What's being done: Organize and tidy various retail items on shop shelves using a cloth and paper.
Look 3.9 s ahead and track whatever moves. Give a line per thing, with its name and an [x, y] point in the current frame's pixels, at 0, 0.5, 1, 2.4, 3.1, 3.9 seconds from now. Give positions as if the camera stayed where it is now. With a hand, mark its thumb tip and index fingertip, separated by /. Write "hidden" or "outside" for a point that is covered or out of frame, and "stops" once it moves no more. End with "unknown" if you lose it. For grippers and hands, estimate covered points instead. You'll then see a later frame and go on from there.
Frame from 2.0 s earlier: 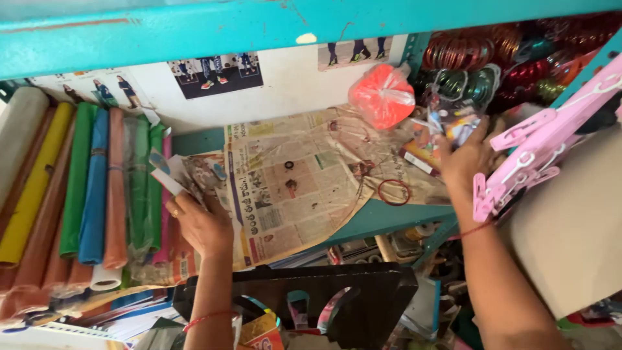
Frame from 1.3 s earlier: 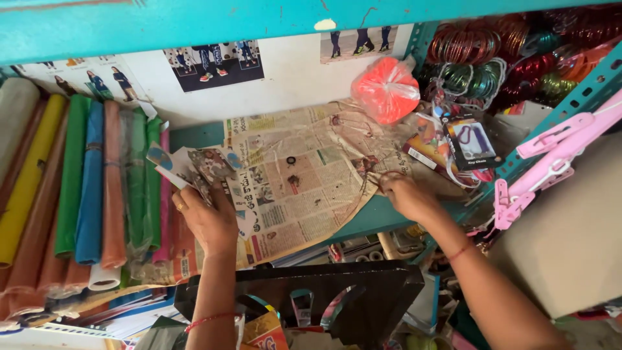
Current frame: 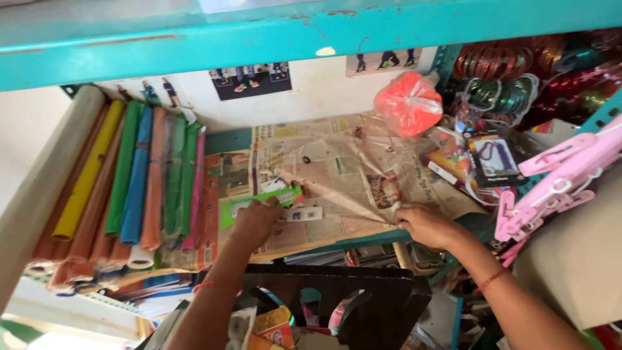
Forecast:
bunch of small carded packets: [267, 203] [285, 181] [283, 235] [116, 175] stops
worn newspaper sheet: [335, 180] [358, 173] stops
green and orange Jungle notebook: [272, 331] [272, 331] [272, 331] [272, 331] outside [239, 342]
left hand: [270, 222]/[278, 215] [271, 199]/[271, 191] [250, 274]/[251, 272] outside/[51, 339] outside outside
right hand: [402, 225]/[399, 222] [346, 221]/[345, 204] [326, 227]/[318, 216] [113, 211]/[147, 214] outside outside

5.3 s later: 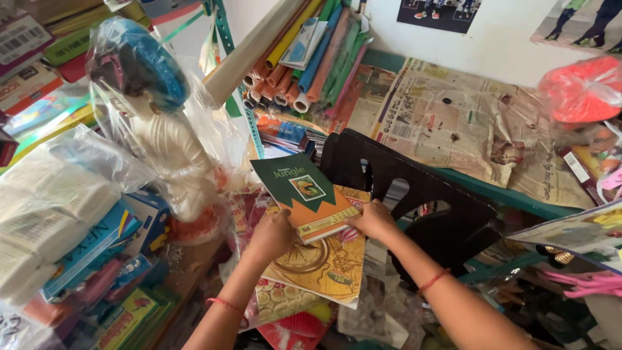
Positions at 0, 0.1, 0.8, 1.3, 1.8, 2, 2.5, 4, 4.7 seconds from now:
green and orange Jungle notebook: [306, 194] [302, 196] [286, 178] [277, 143] [266, 126] [273, 128] [272, 122] [265, 121] [265, 121]
yellow map pointing book: [321, 261] [321, 261] [321, 261] [321, 261] [321, 261] [321, 261] [321, 261] [321, 261] [281, 204]
left hand: [289, 228]/[286, 222] [295, 224]/[286, 209] [264, 183]/[272, 176] [261, 157]/[263, 158] [274, 144]/[275, 138] [275, 144]/[279, 139] [280, 130]/[269, 145] [292, 165]/[290, 170] [278, 195]/[282, 179]
right hand: [346, 219]/[358, 214] [340, 225]/[356, 219] [328, 204]/[321, 194] [305, 165]/[299, 160] [291, 141]/[296, 133] [299, 142]/[303, 137] [302, 158]/[301, 147] [301, 175]/[299, 173] [310, 154]/[311, 143]

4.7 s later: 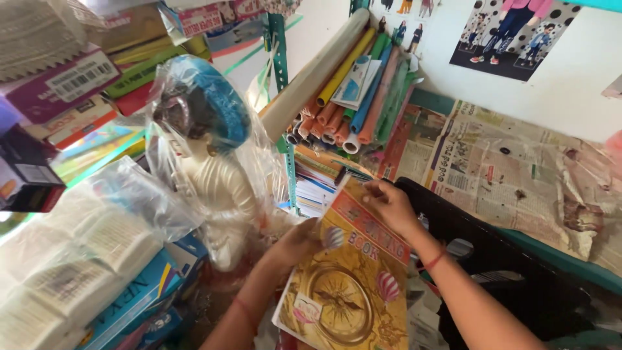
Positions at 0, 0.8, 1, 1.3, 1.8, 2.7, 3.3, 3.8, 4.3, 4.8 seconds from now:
yellow map pointing book: [350, 277] [312, 222] [317, 201] [323, 187] [345, 168] [323, 165] stops
red and gold plastic packet: [327, 292] [327, 292] [327, 292] [327, 292] [327, 292] [327, 292] [321, 305] [295, 262] [348, 240] [364, 227]
left hand: [327, 245]/[330, 224] [275, 203]/[283, 203] [265, 200]/[287, 193] [320, 199]/[304, 186] [350, 179]/[340, 164] [353, 198]/[348, 205] [289, 291]/[263, 264] unknown
right hand: [364, 198]/[365, 185] [345, 234]/[344, 215] [343, 222]/[344, 205] [345, 209]/[355, 191] [369, 196]/[367, 185] [360, 254]/[358, 252] [331, 275]/[338, 261] [331, 288]/[315, 261] [403, 227]/[382, 225] [479, 186]/[459, 193]

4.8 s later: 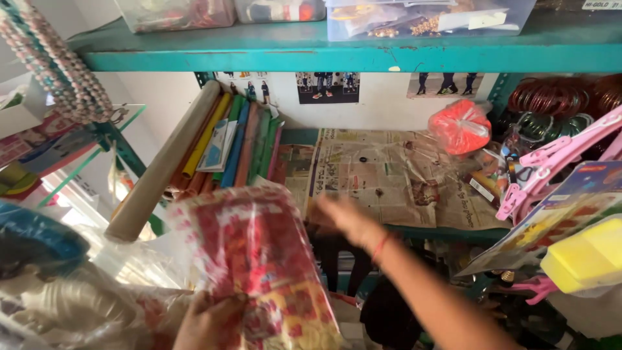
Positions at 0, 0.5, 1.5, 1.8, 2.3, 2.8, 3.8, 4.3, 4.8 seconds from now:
worn newspaper sheet: [394, 180] [394, 180] [394, 180] [394, 180] [394, 180] [394, 180] [394, 180] [394, 180] [423, 151]
clear packet of grey rings: hidden hidden outside [255, 349] [187, 339] [148, 317] hidden hidden hidden
red and gold plastic packet: [258, 267] [252, 179] [188, 345] [200, 342] [198, 344] [141, 319] hidden hidden hidden
grey cloth: [316, 315] [316, 315] [316, 315] [316, 315] [316, 315] [283, 315] [278, 195] [284, 189] [312, 144]
left hand: [241, 298]/[243, 278] [252, 195]/[251, 178] outside outside/[172, 347] outside/[161, 338] [115, 341]/[119, 307] [264, 175]/[262, 156] [272, 185]/[262, 164] [272, 185]/[260, 165]
right hand: [323, 198]/[316, 208] [381, 238]/[375, 240] outside/[313, 320] [241, 314]/[232, 304] [210, 328]/[205, 301] [316, 281]/[302, 267] [261, 195]/[267, 166] [285, 179]/[273, 159] [298, 156]/[297, 137]

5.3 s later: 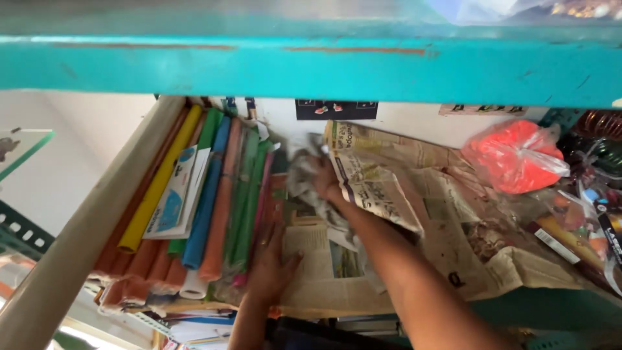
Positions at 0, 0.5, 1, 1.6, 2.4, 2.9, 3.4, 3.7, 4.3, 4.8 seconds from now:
worn newspaper sheet: [437, 209] [540, 193] [431, 196] [446, 205] [386, 230] [387, 217] [388, 243] [375, 243] [317, 228] [300, 243]
grey cloth: [316, 190] [455, 207] [539, 287] [609, 334] hidden hidden hidden hidden [570, 278] [360, 197]
left hand: [298, 252]/[279, 220] [300, 259]/[287, 238] [309, 259]/[295, 238] [432, 208]/[424, 198] [352, 219]/[350, 214] [366, 228]/[355, 224] [406, 288]/[397, 254] [402, 287]/[408, 223] [324, 262]/[306, 230] [325, 269]/[311, 243]
right hand: [306, 175]/[307, 156] [415, 166]/[412, 157] [417, 227]/[423, 199] [443, 247]/[444, 230] [435, 237]/[437, 223] [414, 280]/[428, 243] [390, 255]/[390, 235] [391, 257]/[382, 233] [463, 252]/[467, 214] [316, 190]/[302, 176]

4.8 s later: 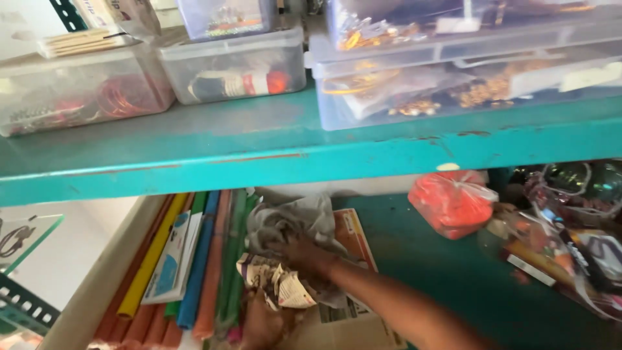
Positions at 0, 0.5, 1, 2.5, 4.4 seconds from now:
worn newspaper sheet: [275, 282] [265, 274] [270, 268] [270, 266] [268, 258]
grey cloth: [296, 233] [386, 227] [497, 329] [455, 269] [455, 269]
clear bag of red-orange items: [452, 202] [452, 202] [452, 202] [288, 196] [294, 196]
left hand: [298, 306]/[285, 281] [288, 295]/[274, 283] [293, 294]/[272, 277] [292, 291]/[283, 280] [283, 303]/[272, 287]
right hand: [287, 229]/[271, 217] [384, 217]/[379, 201] [507, 342]/[491, 306] [323, 219]/[325, 177] [429, 236]/[421, 229]

